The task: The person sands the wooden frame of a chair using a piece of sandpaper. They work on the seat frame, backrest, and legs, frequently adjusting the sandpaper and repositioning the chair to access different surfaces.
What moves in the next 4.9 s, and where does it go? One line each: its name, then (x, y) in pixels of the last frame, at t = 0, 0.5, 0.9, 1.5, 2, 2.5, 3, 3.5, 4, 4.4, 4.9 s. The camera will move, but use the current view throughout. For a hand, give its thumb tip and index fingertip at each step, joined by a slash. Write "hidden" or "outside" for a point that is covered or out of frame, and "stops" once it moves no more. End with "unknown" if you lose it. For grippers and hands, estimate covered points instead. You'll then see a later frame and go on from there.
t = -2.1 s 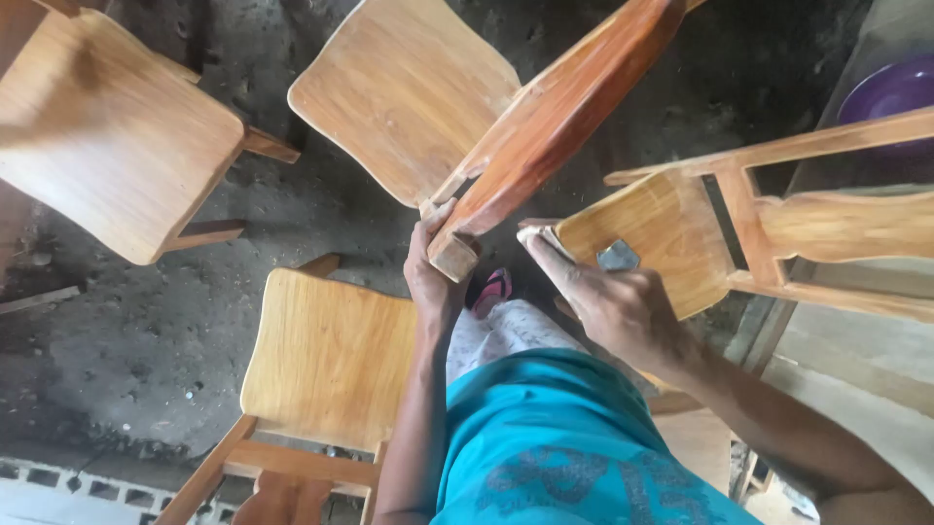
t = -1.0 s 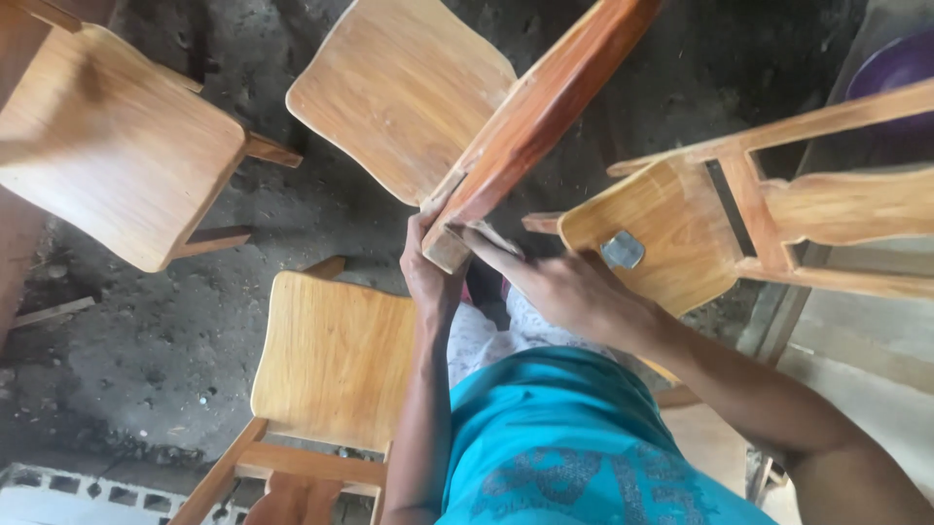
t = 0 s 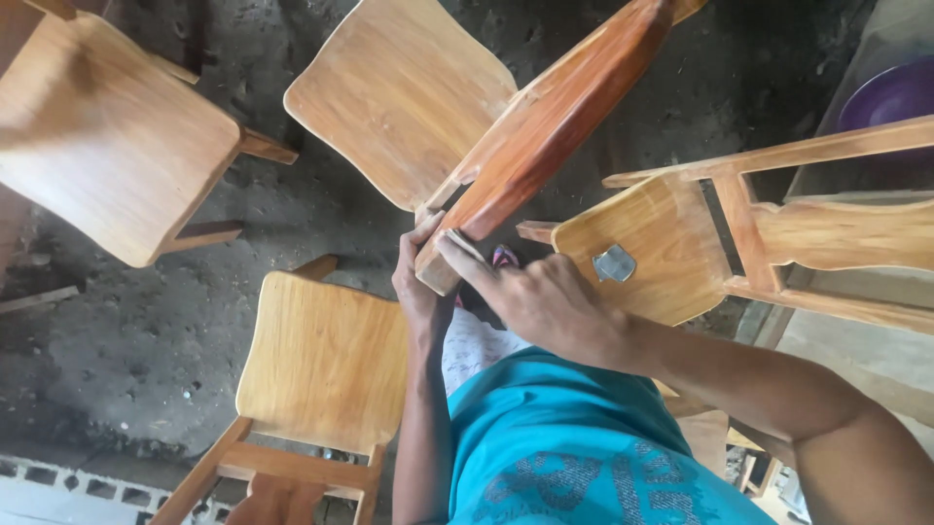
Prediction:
folded brown sandpaper: (464, 246) (523, 252) (457, 239) (510, 194) (453, 169) (453, 164) (452, 294) (476, 255) (443, 236) (468, 258) (475, 259)
left hand: (469, 257)/(434, 222) (465, 249)/(431, 213) (469, 257)/(435, 220) (461, 240)/(439, 215) (427, 273)/(376, 209) (453, 204)/(388, 166) (459, 299)/(420, 284) (498, 270)/(469, 237) (470, 240)/(436, 224) (489, 265)/(466, 244) (495, 266)/(473, 232)
right hand: (497, 274)/(441, 239) (550, 291)/(499, 251) (487, 272)/(445, 255) (550, 257)/(486, 197) (481, 170)/(447, 159) (481, 146)/(430, 141) (490, 245)/(469, 224) (605, 41)/(588, 66) (659, 32)/(628, 76) (661, 29)/(642, 59) (666, 30)/(634, 58)

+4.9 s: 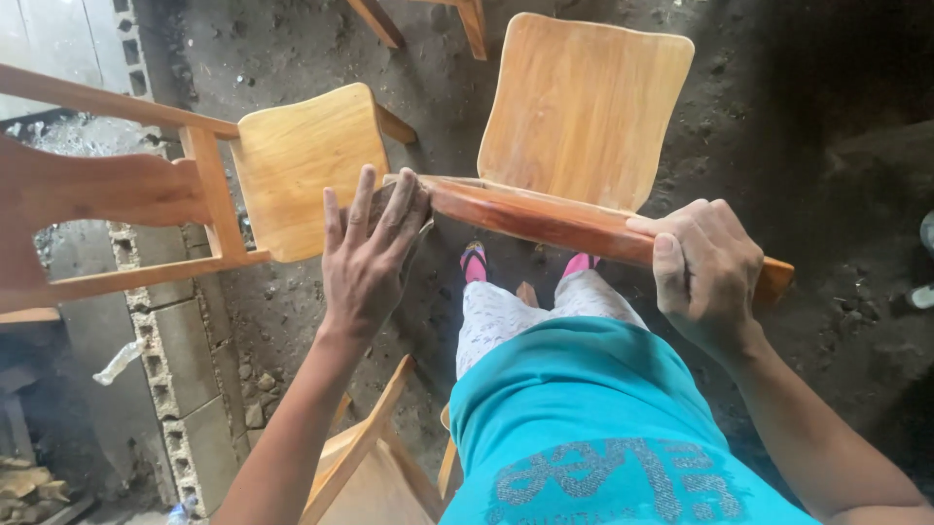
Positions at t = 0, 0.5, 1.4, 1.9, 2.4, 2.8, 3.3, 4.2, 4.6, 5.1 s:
folded brown sandpaper: (409, 207) (384, 169) (412, 211) (421, 188) (417, 182) (416, 179) (417, 166) (417, 172) (428, 154) (429, 154)
left hand: (414, 228)/(429, 191) (384, 185)/(373, 154) (414, 222)/(419, 204) (420, 200)/(422, 190) (412, 198)/(420, 186) (421, 189)/(414, 185) (423, 173)/(401, 186) (420, 182)/(399, 187) (430, 162)/(413, 178) (431, 153)/(424, 173)
right hand: (666, 242)/(641, 238) (668, 235)/(640, 230) (656, 244)/(633, 233) (657, 241)/(634, 235) (656, 236)/(632, 230) (659, 232)/(634, 227) (657, 227)/(636, 225) (663, 221)/(641, 227) (678, 211)/(642, 224) (681, 214)/(652, 224)

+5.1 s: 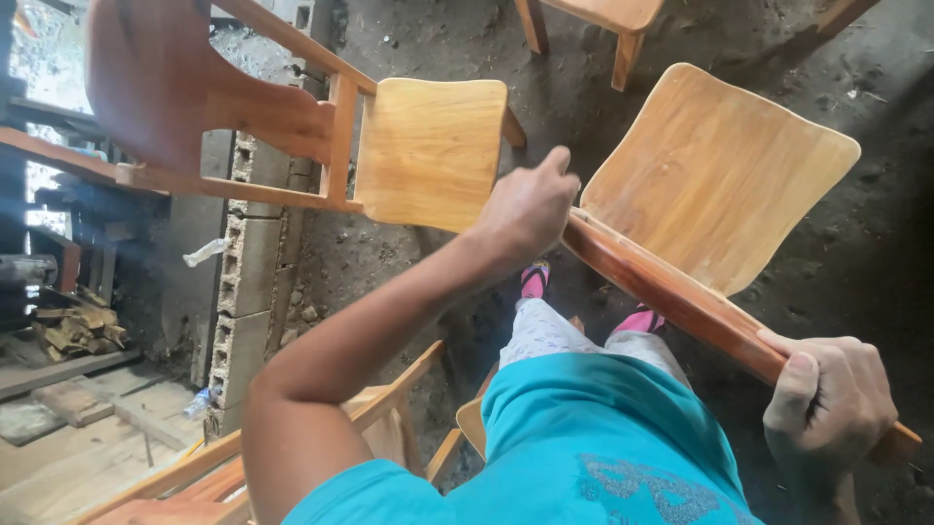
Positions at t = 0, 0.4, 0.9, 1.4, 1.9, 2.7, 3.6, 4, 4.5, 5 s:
folded brown sandpaper: (567, 199) (569, 200) (571, 201) (544, 235) (507, 226) (512, 251) (495, 189) (557, 179) (568, 258) (574, 234)
left hand: (568, 197)/(555, 213) (552, 220)/(540, 229) (555, 217)/(572, 181) (540, 264)/(549, 228) (518, 269)/(521, 237) (514, 287)/(516, 253) (468, 201)/(491, 228) (515, 199)/(537, 218) (516, 182)/(559, 209) (515, 179)/(550, 202)
right hand: (810, 352)/(770, 345) (799, 350)/(763, 350) (823, 331)/(769, 339) (812, 350)/(770, 348) (805, 352)/(769, 347) (807, 358)/(769, 345) (802, 347)/(795, 320) (561, 254)/(533, 210) (572, 266)/(558, 255) (571, 246)/(560, 238)

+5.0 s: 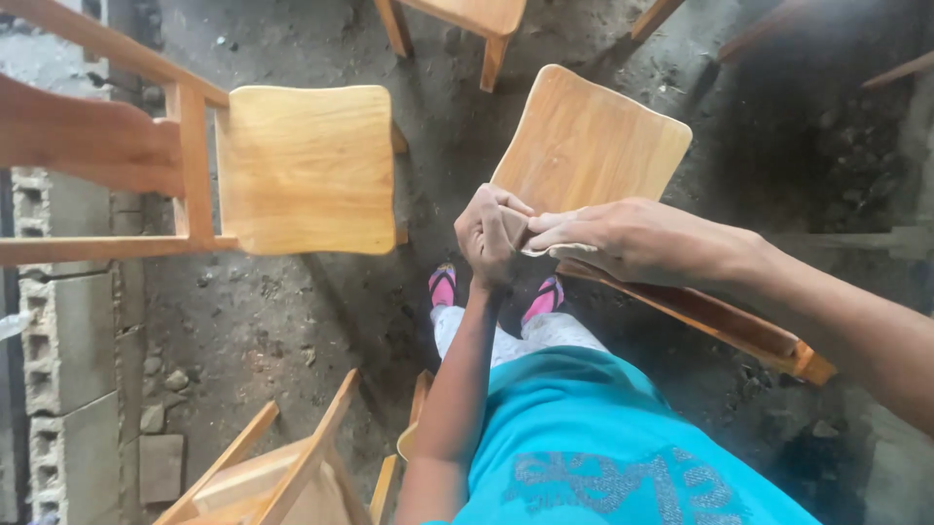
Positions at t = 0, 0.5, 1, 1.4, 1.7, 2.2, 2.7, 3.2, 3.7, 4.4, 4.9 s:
folded brown sandpaper: (555, 244) (547, 251) (555, 247) (540, 257) (558, 281) (538, 284) (568, 292) (529, 286) (580, 288) (563, 246) (534, 251)
right hand: (558, 257)/(538, 250) (556, 269)/(536, 259) (563, 263)/(545, 251) (552, 261)/(527, 252) (560, 282)/(523, 269) (538, 276)/(510, 256) (577, 299)/(540, 267) (527, 281)/(512, 255) (588, 293)/(548, 260) (579, 259)/(566, 263) (547, 262)/(539, 256)

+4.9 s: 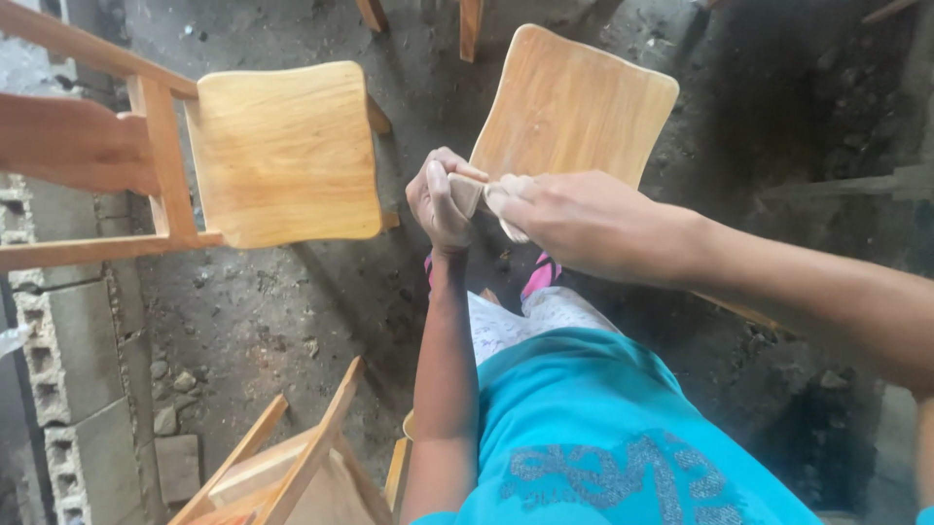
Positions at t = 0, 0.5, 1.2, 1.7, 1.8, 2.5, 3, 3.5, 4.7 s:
folded brown sandpaper: (508, 213) (535, 233) (598, 265) (713, 172) (716, 172) (642, 203) (606, 236) (612, 201) (512, 202)
left hand: (432, 162)/(483, 177) (436, 163)/(482, 179) (433, 164)/(479, 185) (545, 250)/(533, 201) (531, 248)/(519, 201) (594, 214)/(581, 225) (612, 211)/(582, 174) (467, 207)/(470, 200) (425, 163)/(474, 176)
right hand: (521, 223)/(513, 218) (532, 269)/(511, 231) (633, 288)/(571, 269) (734, 170)/(693, 153) (739, 170)/(700, 152) (728, 177)/(681, 160) (641, 224)/(632, 202) (625, 208)/(609, 178) (525, 210)/(519, 203)

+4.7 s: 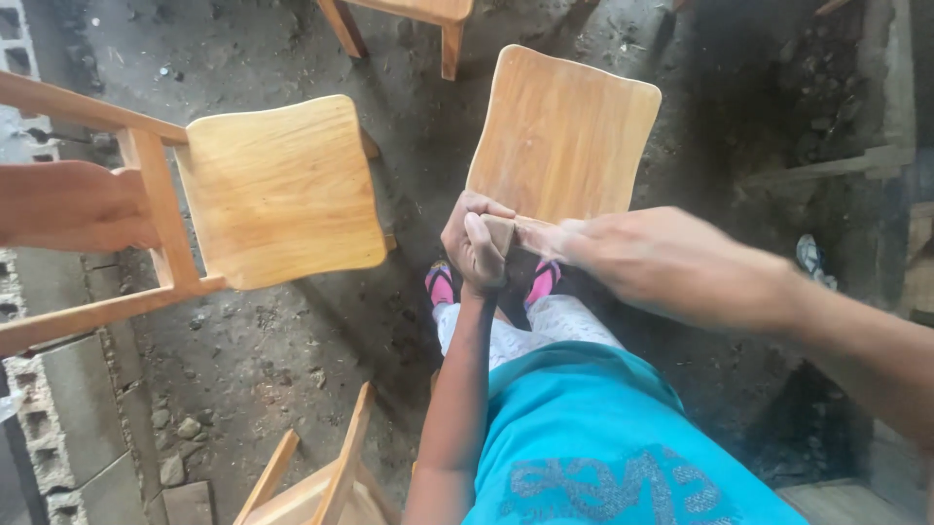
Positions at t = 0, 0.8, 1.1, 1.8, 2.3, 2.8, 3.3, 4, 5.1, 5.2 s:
folded brown sandpaper: (555, 241) (530, 225) (532, 228) (525, 231) (555, 235) (535, 247) (553, 243) (531, 227) (518, 232) (525, 241)
left hand: (464, 209)/(508, 215) (467, 207)/(503, 211) (470, 207)/(504, 210) (462, 207)/(495, 212) (466, 206)/(493, 212) (459, 209)/(487, 214) (468, 210)/(498, 214) (468, 208)/(489, 225) (462, 214)/(495, 215) (461, 212)/(494, 214)
right hand: (570, 248)/(560, 240) (548, 262)/(538, 254) (529, 254)/(517, 235) (531, 259)/(509, 231) (554, 280)/(538, 255) (521, 279)/(525, 261) (553, 276)/(558, 263) (538, 261)/(513, 236) (544, 251)/(509, 245) (562, 266)/(522, 258)

